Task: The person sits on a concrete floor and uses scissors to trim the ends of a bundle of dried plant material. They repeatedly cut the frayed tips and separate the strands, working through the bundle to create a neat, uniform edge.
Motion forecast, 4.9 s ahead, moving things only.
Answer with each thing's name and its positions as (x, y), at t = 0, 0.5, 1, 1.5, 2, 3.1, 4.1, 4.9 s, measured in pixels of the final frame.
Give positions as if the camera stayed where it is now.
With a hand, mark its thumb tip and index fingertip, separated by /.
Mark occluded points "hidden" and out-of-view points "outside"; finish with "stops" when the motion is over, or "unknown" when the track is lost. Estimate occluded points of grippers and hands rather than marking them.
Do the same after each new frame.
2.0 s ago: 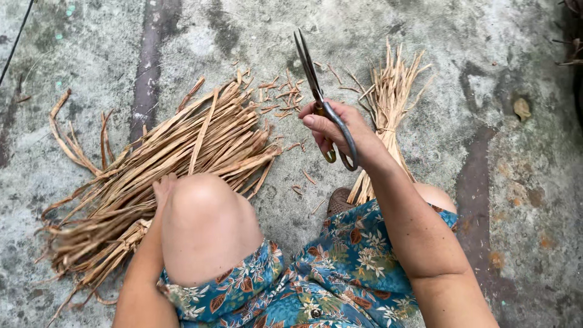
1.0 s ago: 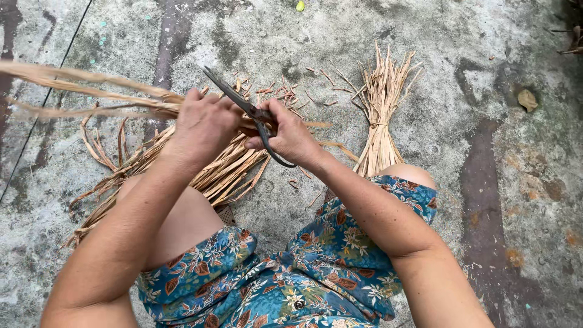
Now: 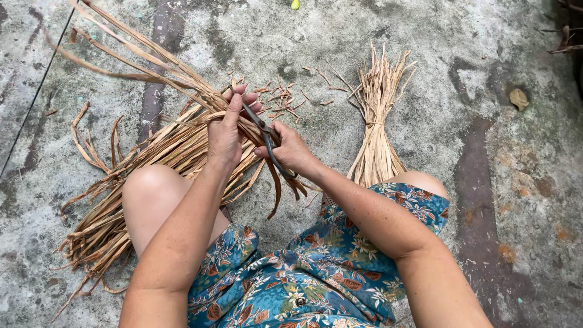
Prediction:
large metal scissors: (262, 128) (313, 94) (333, 81) (323, 81) (339, 84) (304, 98) (370, 62) (391, 55)
thin bunch of dried stalks: (196, 89) (208, 103) (244, 105) (279, 108) (245, 107) (247, 111) (231, 111) (233, 117)
left hand: (236, 95)/(242, 88) (256, 116)/(258, 113) (275, 120)/(281, 117) (284, 131)/(300, 140) (258, 114)/(271, 118) (265, 122)/(265, 110) (251, 122)/(254, 112) (254, 127)/(256, 119)
right hand: (255, 153)/(266, 140) (296, 105)/(301, 102) (313, 94)/(319, 87) (301, 92)/(304, 82) (320, 106)/(327, 76) (291, 122)/(300, 99) (354, 69)/(356, 62) (366, 62)/(368, 55)

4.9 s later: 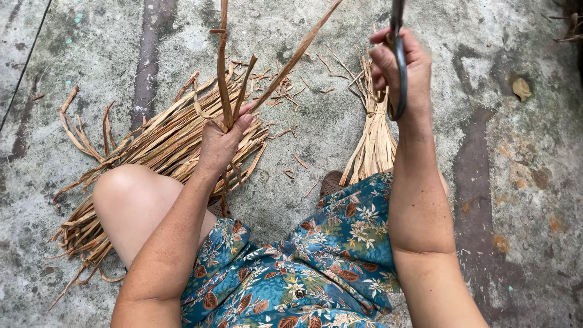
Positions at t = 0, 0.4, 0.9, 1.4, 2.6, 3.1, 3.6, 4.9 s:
large metal scissors: (396, 41) (315, 93) (316, 86) (334, 84) (324, 107) (326, 121) (318, 106) (273, 108)
thin bunch of dried stalks: (230, 105) (245, 97) (255, 105) (261, 111) (268, 149) (275, 150) (277, 159) (174, 92)
left hand: (252, 115)/(254, 107) (245, 108)/(267, 104) (260, 116)/(265, 105) (266, 121)/(266, 107) (279, 158)/(279, 145) (283, 162)/(286, 147) (293, 170)/(296, 153) (199, 82)/(209, 86)
right hand: (370, 49)/(372, 42) (305, 122)/(309, 96) (305, 118)/(318, 83) (317, 101)/(326, 80) (312, 124)/(311, 105) (316, 140)/(310, 118) (312, 131)/(302, 108) (249, 135)/(260, 93)

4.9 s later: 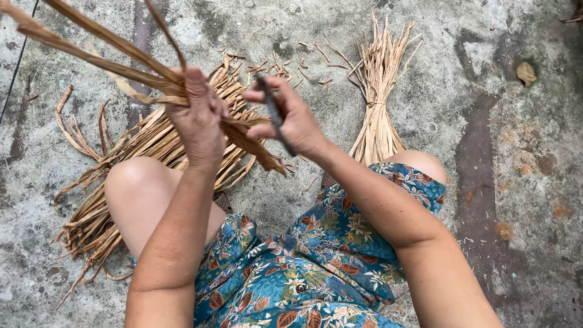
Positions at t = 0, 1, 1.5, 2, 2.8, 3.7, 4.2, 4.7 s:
large metal scissors: (271, 102) (359, 67) (405, 57) (366, 77) (315, 90) (538, 103) (389, 146) (435, 171)
small tied bundle of pale stalks: (376, 102) (376, 102) (376, 102) (376, 102) (376, 102) (376, 102) (376, 102) (433, 87)
thin bunch of dried stalks: (169, 89) (286, 82) (223, 83) (224, 81) (192, 85) (294, 91) (296, 117) (359, 90)
left hand: (193, 78)/(205, 82) (299, 110)/(297, 106) (269, 96)/(276, 103) (211, 61)/(218, 56) (203, 73)/(217, 77) (310, 98)/(311, 98) (308, 137)/(305, 136) (371, 108)/(365, 96)
right hand: (247, 130)/(257, 87) (336, 54)/(344, 34) (381, 57)/(396, 45) (343, 95)/(359, 78) (302, 116)/(318, 99) (524, 69)/(514, 70) (369, 154)/(393, 152) (421, 173)/(437, 167)

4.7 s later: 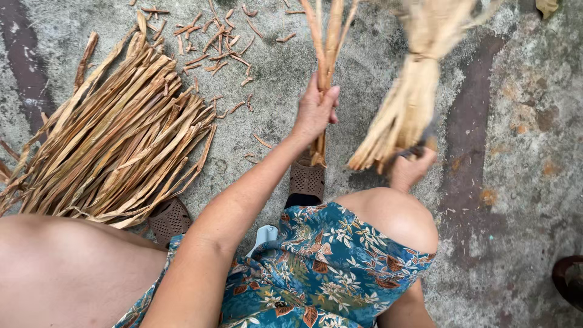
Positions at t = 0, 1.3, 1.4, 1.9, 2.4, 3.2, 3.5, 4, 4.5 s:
large metal scissors: (421, 144) (525, 156) (473, 165) (289, 77) (288, 57) (316, 68) (313, 107) (160, 95) (141, 125)
small tied bundle of pale stalks: (421, 62) (438, 110) stops
large bundle of dried stalks: (100, 150) (100, 150) (100, 150) (100, 150) (100, 150) (100, 150) (100, 150) (100, 150) (105, 177)
thin bunch of dried stalks: (325, 64) (333, 86) stops
small bunch of brown dried stalks: hidden hidden hidden (130, 118) (52, 122) hidden hidden hidden hidden
left hand: (343, 82)/(337, 63) (170, 158)/(135, 136) (172, 163)/(139, 133) (142, 146)/(126, 128) (95, 154)/(76, 145) (27, 136)/(21, 131) (84, 197)/(90, 194) (153, 199)/(174, 206) (132, 179)/(157, 177)
right hand: (405, 146)/(423, 139) (466, 153)/(488, 129) (422, 171)/(440, 138) (268, 107)/(269, 76) (273, 86)/(273, 60) (302, 104)/(301, 73) (300, 124)/(289, 95) (165, 107)/(152, 84) (133, 134)/(139, 131)

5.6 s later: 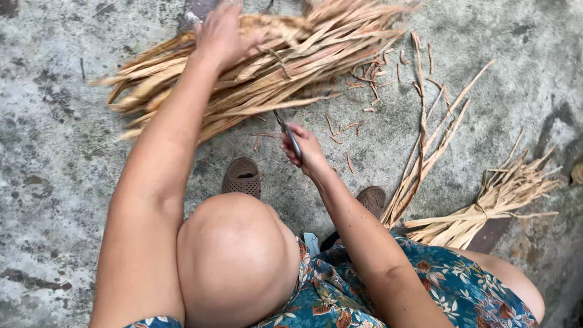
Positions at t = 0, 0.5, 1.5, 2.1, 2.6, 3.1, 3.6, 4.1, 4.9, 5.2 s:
large metal scissors: (288, 132) (301, 127) (440, 126) (481, 118) (379, 126) (388, 123) (381, 123) (468, 133) (477, 130) (470, 121)
thick bunch of dried stalks: hidden (241, 102) (283, 108) (365, 77) (352, 88) (341, 104) (322, 93) (288, 69) (283, 74) (286, 70)
right hand: (282, 123)/(277, 113) (295, 126)/(295, 113) (442, 145)/(443, 117) (455, 132)/(461, 109) (353, 147)/(375, 123) (360, 136)/(367, 124) (357, 134)/(374, 112) (422, 145)/(452, 130) (428, 137)/(455, 125) (426, 127)/(456, 118)

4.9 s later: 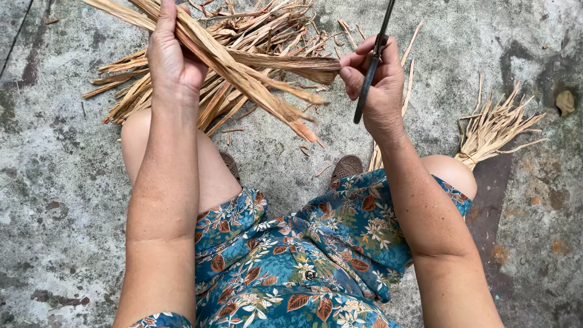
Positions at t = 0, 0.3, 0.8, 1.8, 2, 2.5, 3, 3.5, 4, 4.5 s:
large metal scissors: (378, 49) (376, 48) (363, 49) (426, 28) (409, 28) (347, 70) (343, 62) (379, 43) (345, 65) (298, 95)
thick bunch of dried stalks: (210, 50) (210, 45) (203, 42) (221, 51) (213, 46) (182, 38) (199, 42) (204, 45) (222, 54) (254, 49)
left hand: outside/(174, 2) (160, 1)/(178, 6) (152, 2)/(163, 1) (218, 19)/(228, 23) (205, 15)/(212, 19) (157, 9)/(164, 9) (188, 17)/(195, 18) (195, 20)/(202, 20) (204, 21)/(217, 26) (265, 41)/(271, 38)
right hand: (342, 69)/(362, 53) (345, 66)/(363, 49) (342, 84)/(348, 52) (390, 34)/(418, 26) (378, 36)/(401, 20) (334, 86)/(338, 67) (331, 78)/(329, 71) (350, 58)/(361, 42) (329, 90)/(337, 72) (285, 122)/(300, 100)

